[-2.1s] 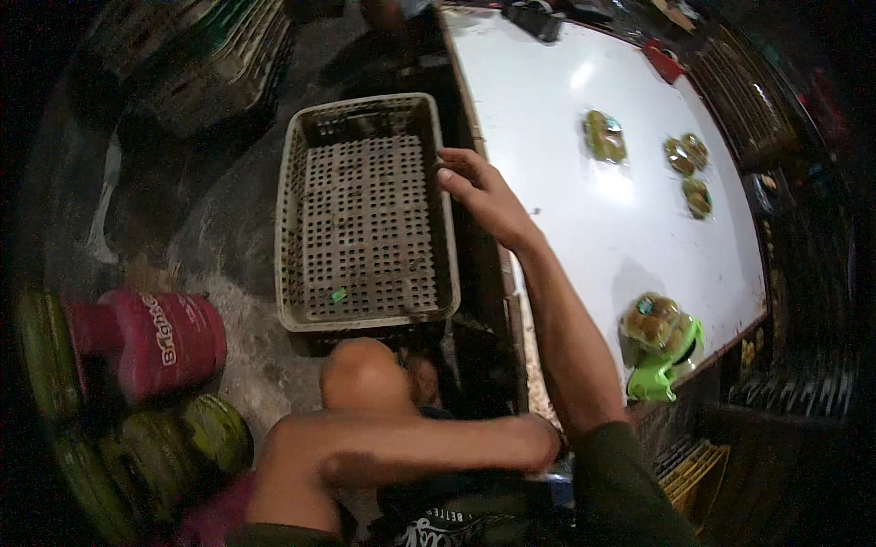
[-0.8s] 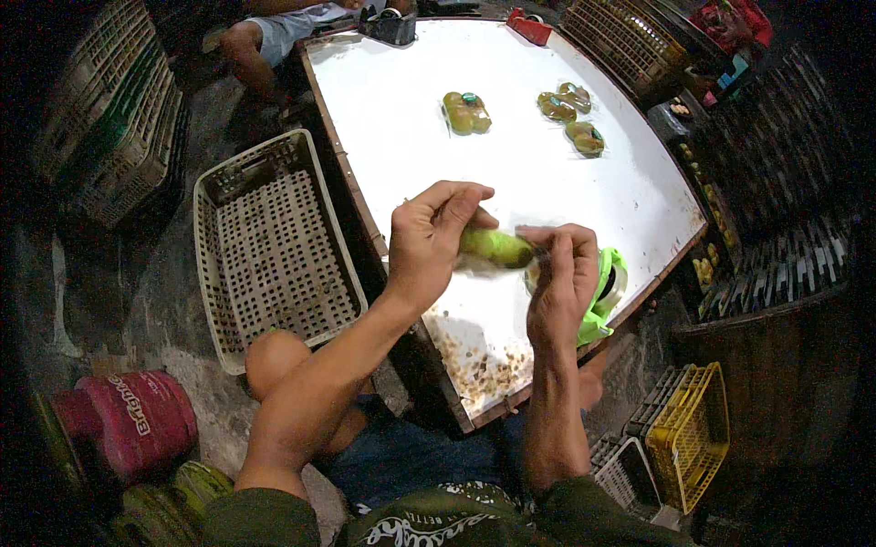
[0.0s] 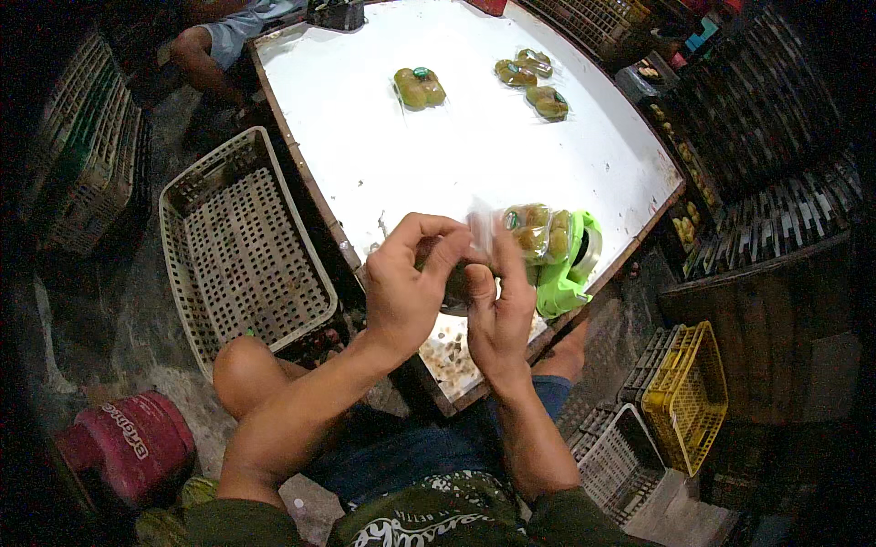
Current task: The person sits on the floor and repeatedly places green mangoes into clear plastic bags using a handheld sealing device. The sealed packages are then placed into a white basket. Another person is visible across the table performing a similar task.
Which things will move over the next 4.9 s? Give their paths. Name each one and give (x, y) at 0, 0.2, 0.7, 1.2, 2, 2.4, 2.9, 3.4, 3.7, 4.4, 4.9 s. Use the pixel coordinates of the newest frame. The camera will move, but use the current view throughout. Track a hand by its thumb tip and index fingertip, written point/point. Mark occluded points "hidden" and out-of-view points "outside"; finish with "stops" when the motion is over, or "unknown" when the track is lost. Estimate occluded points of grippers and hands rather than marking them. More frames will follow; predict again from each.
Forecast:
clear bag of green fruit: (452, 278) (451, 313) (454, 303) (448, 284) (456, 282) (468, 251) (504, 222) stops
clear bag of green fruit: (547, 101) (547, 101) (547, 101) (547, 101) (547, 101) (547, 101) (547, 101) (428, 141) (457, 207) (518, 300) (494, 319)
left hand: (459, 237)/(459, 237) (468, 247)/(469, 238) (468, 246)/(449, 211) (444, 237)/(420, 240) (444, 239)/(429, 245) (460, 195)/(449, 190) (516, 234)/(483, 218) (423, 206)/(367, 171) (449, 186)/(445, 194) (488, 238)/(479, 240) (502, 267)/(494, 260)
right hand: (467, 270)/(482, 232) (475, 276)/(481, 248) (473, 272)/(477, 263) (505, 265)/(508, 256) (526, 290)/(513, 293) (494, 241)/(490, 227) (572, 145)/(573, 147) (443, 147)/(438, 152) (484, 208)/(500, 192) (577, 268)/(572, 272) (546, 255)/(551, 235)

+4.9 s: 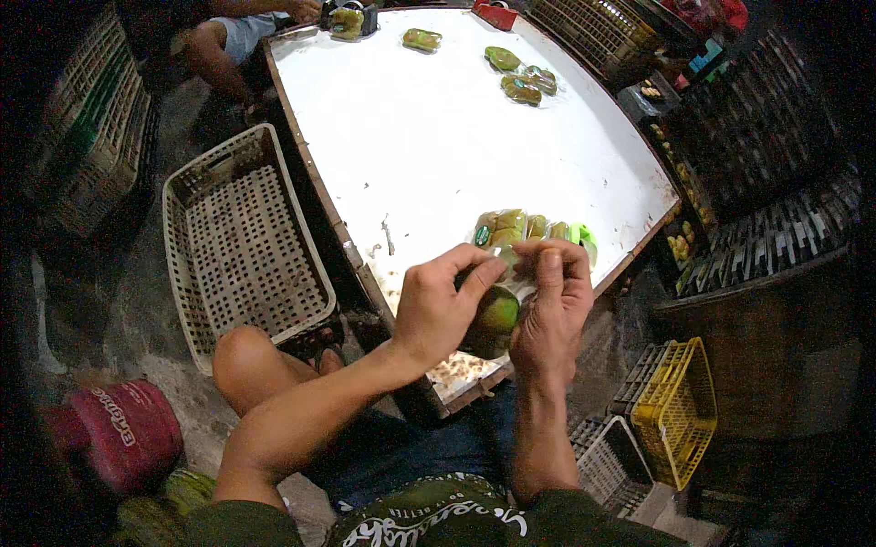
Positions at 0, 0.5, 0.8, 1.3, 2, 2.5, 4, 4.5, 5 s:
clear bag of green fruit: (493, 315) (458, 299) (472, 313) (460, 287) (473, 292) (461, 214) (479, 226) stops
clear bag of green fruit: hidden hidden hidden hidden (503, 117) (503, 117) (468, 274) (467, 268) (453, 324)
left hand: (502, 268)/(493, 262) (480, 254)/(478, 223) (484, 263)/(467, 204) (468, 251)/(451, 255) (465, 254)/(450, 255) (465, 200)/(454, 191) (472, 263)/(446, 251) (462, 237)/(433, 232) (455, 215)/(440, 217)
right hand: (544, 257)/(549, 240) (488, 273)/(501, 249) (499, 280)/(503, 259) (521, 263)/(522, 258) (526, 303)/(513, 309) (484, 228)/(483, 216) (506, 271)/(507, 270) (521, 249)/(514, 254) (555, 252)/(532, 254)

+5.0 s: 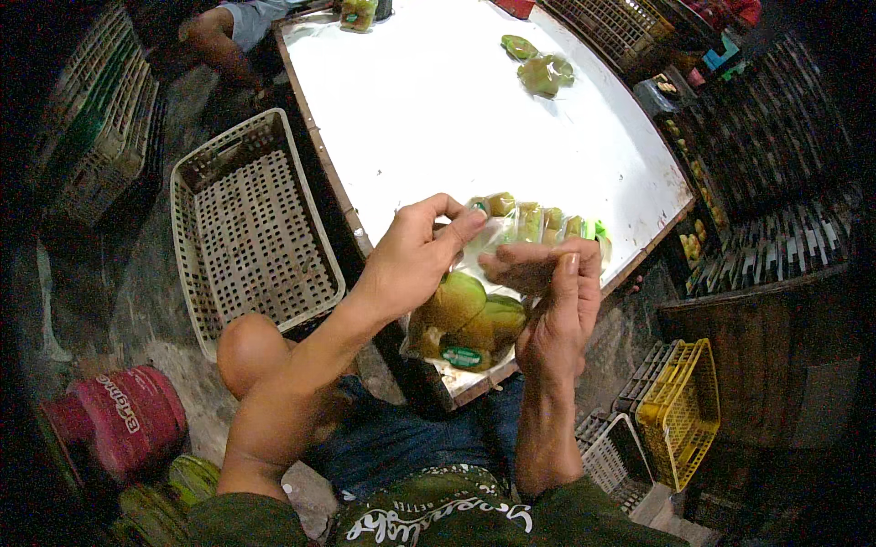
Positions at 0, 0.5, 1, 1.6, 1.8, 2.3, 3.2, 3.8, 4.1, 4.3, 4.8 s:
clear bag of green fruit: (465, 317) (481, 292) (486, 310) (493, 301) (487, 290) (481, 287) (461, 333) (452, 201) (466, 217) stops
clear bag of green fruit: hidden (498, 136) (498, 136) (498, 136) (498, 136) (498, 136) (498, 136) (498, 136) (497, 134) (511, 122) (510, 270)
left hand: (470, 205)/(454, 207) (491, 240)/(485, 236) (498, 267)/(475, 196) (487, 257)/(461, 254) (484, 253)/(464, 249) (474, 250)/(456, 247) (483, 287)/(475, 272) (468, 216)/(462, 206) (462, 233)/(448, 207) (445, 199)/(426, 190) (511, 255)/(497, 232)
right hand: (573, 248)/(549, 248) (491, 275)/(515, 236) (509, 279)/(514, 257) (574, 287)/(582, 281) (590, 283)/(585, 293) (525, 289)/(517, 294) (478, 325)/(500, 313) (549, 220)/(549, 207) (503, 148)/(524, 127) (499, 143)/(520, 123) (540, 248)/(527, 243)

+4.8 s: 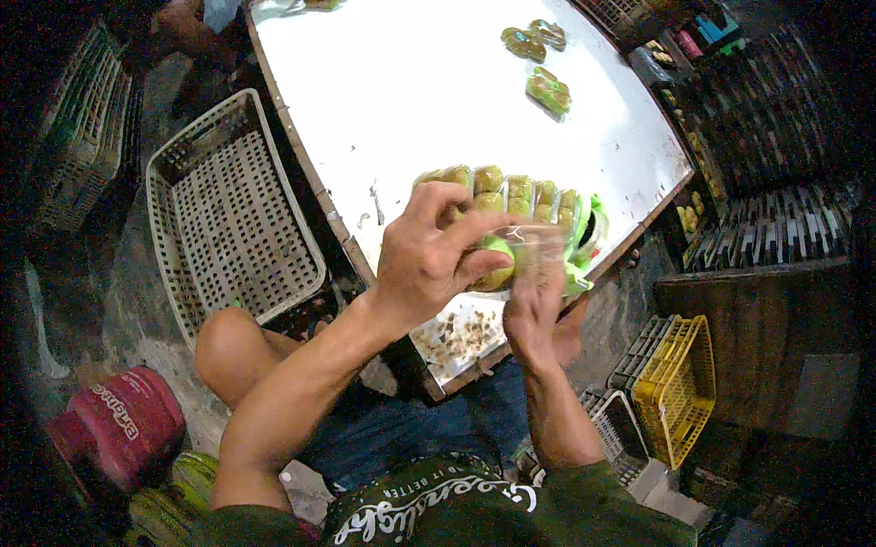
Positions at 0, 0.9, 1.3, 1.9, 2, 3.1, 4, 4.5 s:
clear bag of green fruit: (493, 263) (486, 317) (485, 278) (484, 320) (485, 332) (463, 309) (452, 315) (457, 286)
left hand: (494, 244)/(478, 217) (427, 244)/(418, 255) (443, 234)/(420, 230) (479, 260)/(460, 228) (487, 260)/(474, 238) (451, 224)/(456, 234) (466, 257)/(437, 178) (462, 243)/(441, 240)
right hand: (529, 234)/(514, 227) (553, 294)/(552, 293) (592, 279)/(584, 274) (579, 251)/(565, 243) (570, 254)/(564, 236) (518, 229)/(536, 214) (480, 270)/(487, 250) (538, 266)/(547, 262)

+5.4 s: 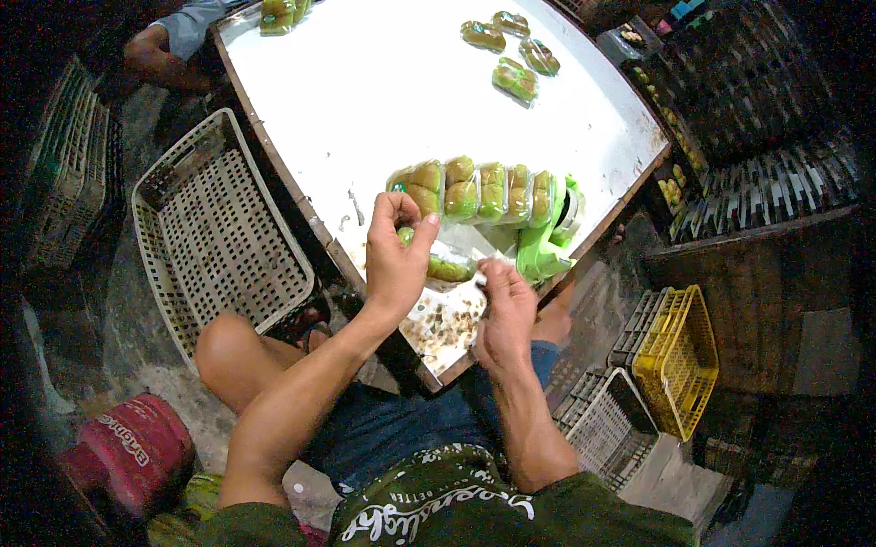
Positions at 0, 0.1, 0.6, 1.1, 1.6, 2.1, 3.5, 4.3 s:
clear bag of green fruit: (438, 261) (438, 253) (442, 276) (412, 191) (399, 189) stops
clear bag of green fruit: (516, 79) (516, 79) (516, 79) (516, 79) (446, 73) (419, 231) (435, 280) (435, 241)
left hand: (430, 216)/(414, 213) (433, 217)/(417, 213) (441, 222)/(425, 205) (418, 179)/(374, 173) (394, 161)/(333, 126) (379, 151)/(386, 158) (423, 214)/(428, 222) (424, 229)/(408, 228)
right hand: (489, 269)/(479, 273) (477, 297)/(475, 300) (450, 257)/(446, 240) (544, 116)/(540, 119) (447, 80)/(448, 79) (473, 196)/(468, 189) (468, 248)/(506, 198) (451, 230)/(461, 222)

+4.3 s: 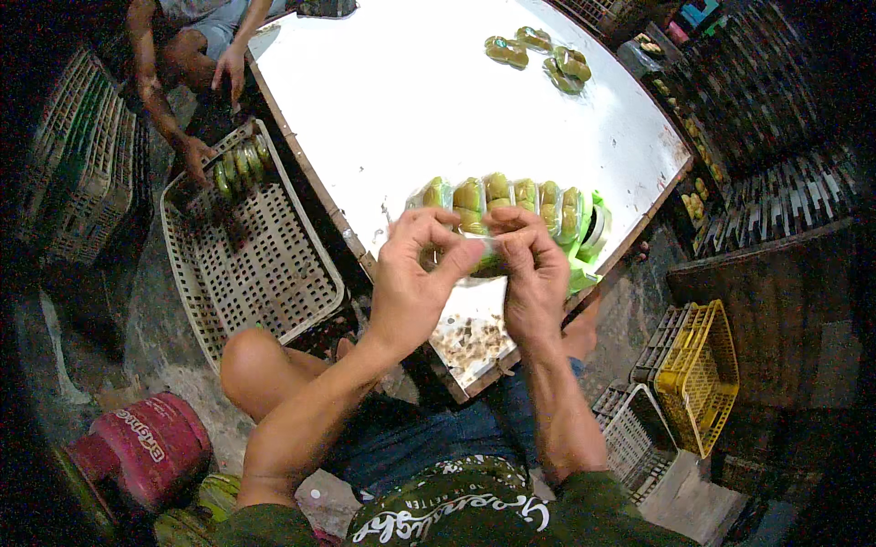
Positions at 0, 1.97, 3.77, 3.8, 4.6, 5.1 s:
clear bag of green fruit: (472, 257) (473, 288) (549, 346) (544, 342) (412, 209) (427, 208)
clear bag of green fruit: (571, 63) (571, 63) (571, 63) (571, 63) (571, 63) (417, 167)
left hand: (461, 245)/(446, 244) (464, 252)/(449, 237) (556, 296)/(543, 290) (548, 281)/(536, 277) (419, 211)/(395, 194) (388, 147)/(383, 150)
right hand: (486, 246)/(496, 239) (590, 242)/(581, 251) (548, 325)/(531, 319) (540, 328)/(522, 317) (427, 135)/(459, 124) (436, 158)/(468, 125)

